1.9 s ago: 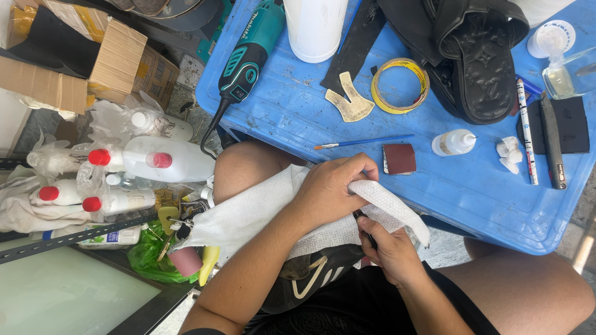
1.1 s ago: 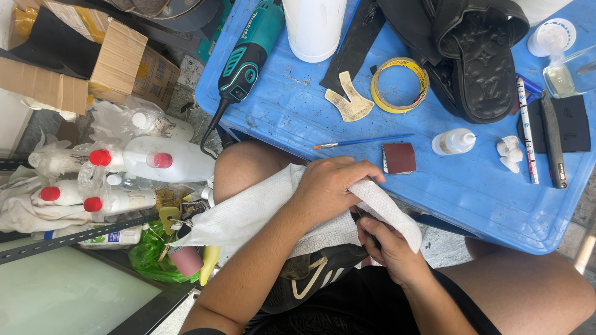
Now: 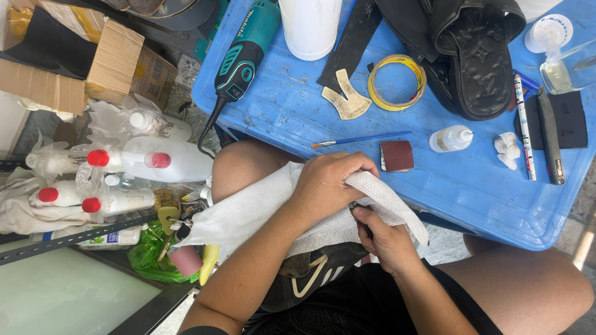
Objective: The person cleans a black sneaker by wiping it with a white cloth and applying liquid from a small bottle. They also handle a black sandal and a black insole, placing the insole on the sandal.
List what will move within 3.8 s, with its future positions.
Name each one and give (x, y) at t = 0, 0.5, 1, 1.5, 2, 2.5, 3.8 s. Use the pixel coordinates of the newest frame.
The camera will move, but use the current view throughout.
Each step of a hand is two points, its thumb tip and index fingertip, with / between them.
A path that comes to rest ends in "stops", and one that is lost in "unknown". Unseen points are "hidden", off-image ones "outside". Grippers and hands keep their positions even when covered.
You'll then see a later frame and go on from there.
large white cloth: (264, 209) (264, 209) (267, 208) (278, 219) (272, 225) (269, 224) (277, 216)
black thread snips: (363, 223) (366, 226) (396, 231) (412, 245) hidden hidden hidden
left hand: (374, 186)/(373, 173) (369, 173)/(365, 160) (387, 199)/(386, 179) (370, 242)/(365, 227) (353, 265)/(356, 255) (349, 269)/(359, 258) (388, 229)/(412, 211)
right hand: (359, 210)/(356, 219) (363, 215)/(353, 212) (388, 228)/(413, 201) (431, 231)/(436, 220) (510, 216)/(497, 221) (512, 209)/(496, 212) (538, 274)/(524, 259)

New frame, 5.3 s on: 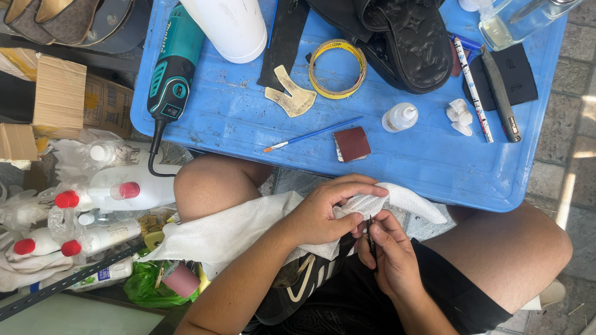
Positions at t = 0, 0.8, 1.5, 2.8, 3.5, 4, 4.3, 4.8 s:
black thread snips: (371, 238) (368, 239) (373, 233) (376, 228) (378, 229) (381, 227) (381, 229) (382, 233)
left hand: (357, 218)/(384, 194) (354, 217)/(383, 192) (357, 219)/(385, 188) (347, 228)/(393, 195) (348, 232)/(396, 196) (346, 234)/(397, 198) (348, 239)/(396, 201) (344, 232)/(391, 194)
right hand: (377, 225)/(362, 217) (373, 223)/(356, 215) (375, 220)/(363, 212) (378, 213)/(364, 204) (379, 213)/(368, 202) (383, 218)/(369, 204) (381, 214)/(370, 208) (376, 221)/(367, 212)

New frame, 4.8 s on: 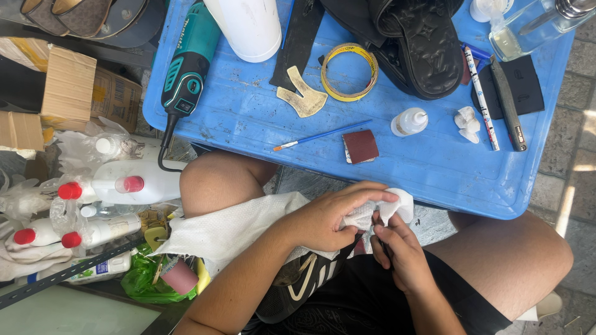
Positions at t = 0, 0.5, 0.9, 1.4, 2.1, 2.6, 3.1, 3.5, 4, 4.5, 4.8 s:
black sneaker with white stripes: (304, 280) (304, 280) (304, 280) (304, 280) (295, 250) (307, 246) (312, 250) stops
large white cloth: (251, 226) (236, 232) (224, 239) (221, 263) (160, 282) stops
small white cloth piece: hidden (386, 205) (370, 206) (351, 201) (386, 196) (373, 193) (357, 185) (327, 192) (339, 194) (338, 192) (340, 205)
black thread snips: (384, 238) (370, 236) hidden hidden hidden hidden hidden hidden (473, 142) stops
left hand: (348, 234)/(396, 199) (337, 237)/(374, 213) (332, 236)/(352, 220) (211, 220)/(210, 207) (296, 278)/(292, 206) (338, 239)/(313, 215) (345, 226)/(313, 183) (315, 185)/(312, 183) (325, 185)/(320, 187) (331, 198)/(325, 167) (319, 200)/(319, 192)
right hand: (379, 226)/(370, 217) (377, 218)/(368, 211) (357, 223)/(357, 213) (349, 208)/(343, 200) (380, 208)/(370, 195) (380, 206)/(375, 201) (352, 191)/(362, 179) (421, 164)/(454, 143) (403, 183)/(423, 162) (348, 199)/(365, 149) (356, 200)/(365, 160)

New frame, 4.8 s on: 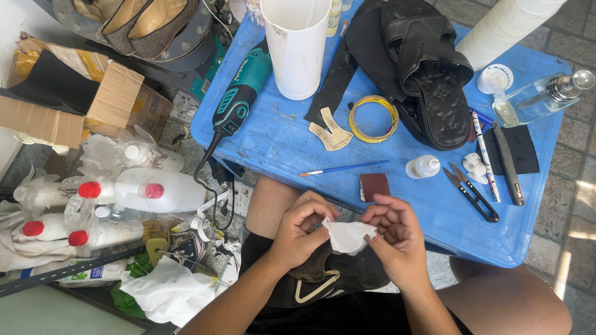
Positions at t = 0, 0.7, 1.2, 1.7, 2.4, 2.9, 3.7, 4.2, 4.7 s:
black sneaker with white stripes: (321, 277) (321, 277) (321, 277) (321, 277) (321, 277) (321, 277) (296, 304) (301, 297) (301, 297)
small white cloth piece: (348, 235) (358, 238) (343, 236) (344, 239) (346, 236) (327, 236) (361, 203) (356, 196) (370, 214)
left hand: (330, 229)/(330, 220) (337, 230)/(334, 218) (316, 214)/(322, 211) (334, 246)/(329, 205) (318, 239)/(328, 240) (320, 236)/(308, 227) (351, 195)/(345, 173) (343, 191)/(344, 190) (366, 216)/(364, 183)
right hand: (363, 232)/(375, 196) (382, 217)/(372, 212) (371, 233)/(355, 226) (356, 230)/(365, 212) (377, 239)/(357, 233) (385, 247)/(381, 238) (327, 315)/(332, 276) (421, 208)/(456, 184) (395, 223)/(415, 200)

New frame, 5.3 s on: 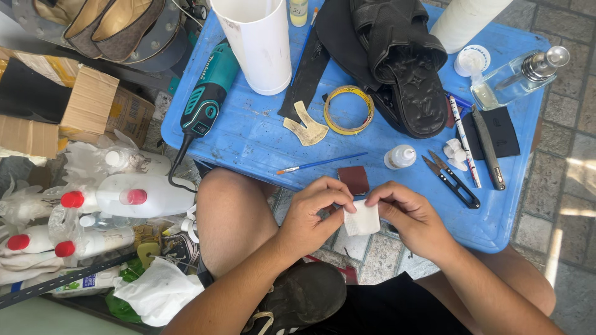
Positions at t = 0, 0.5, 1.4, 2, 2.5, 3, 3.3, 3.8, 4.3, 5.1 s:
small white cloth piece: (361, 217) (355, 209) (345, 185) (350, 184) (350, 178) (355, 184) (350, 178) (348, 175) (353, 180) (354, 182)
small clear dropper bottle: (399, 156) (399, 156) (396, 183) (395, 183) (398, 182) (401, 177) (401, 178) (398, 183) (394, 182) (404, 177)
left hand: (347, 211)/(352, 207) (356, 210)/(343, 199) (347, 196)/(344, 174) (341, 192)/(347, 174) (339, 192)/(344, 169) (343, 197)/(351, 175) (340, 194)/(345, 170) (337, 195)/(341, 166) (343, 197)/(348, 173) (335, 191)/(347, 175)
right hand: (378, 205)/(369, 202) (367, 213)/(377, 191) (394, 200)/(390, 174) (398, 196)/(385, 180) (402, 195)/(388, 180) (400, 187)/(390, 171) (402, 190)/(393, 174) (398, 196)/(388, 180) (396, 195)/(385, 177) (406, 187)/(396, 171)

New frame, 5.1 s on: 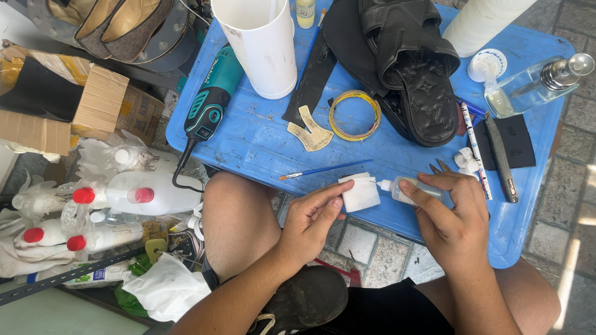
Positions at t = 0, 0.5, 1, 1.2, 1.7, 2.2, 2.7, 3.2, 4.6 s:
black sneaker with white stripes: (298, 302) (298, 302) (298, 302) (298, 302) (298, 302) (287, 307) (290, 235) (293, 241) (252, 217)
small white cloth piece: (359, 192) (356, 184) (347, 180) (347, 179) (365, 210) (352, 241) (349, 234) (340, 232) (284, 201)
small clear dropper bottle: (411, 191) (411, 176) (420, 167) stops
left hand: (340, 200)/(352, 184) (341, 201)/(347, 175) (333, 203)/(335, 173) (334, 205)/(335, 173) (341, 229)/(352, 204) outside/(290, 271) (292, 269)/(290, 194) (306, 268)/(296, 205) (260, 258)/(211, 193)
right hand: (413, 199)/(403, 183) (398, 189)/(419, 161) (410, 178)/(447, 157) (427, 192)/(466, 186) (373, 215)/(369, 210) (351, 245)/(358, 247) (346, 247)/(356, 232) (340, 245)/(337, 232) (288, 207)/(282, 196)

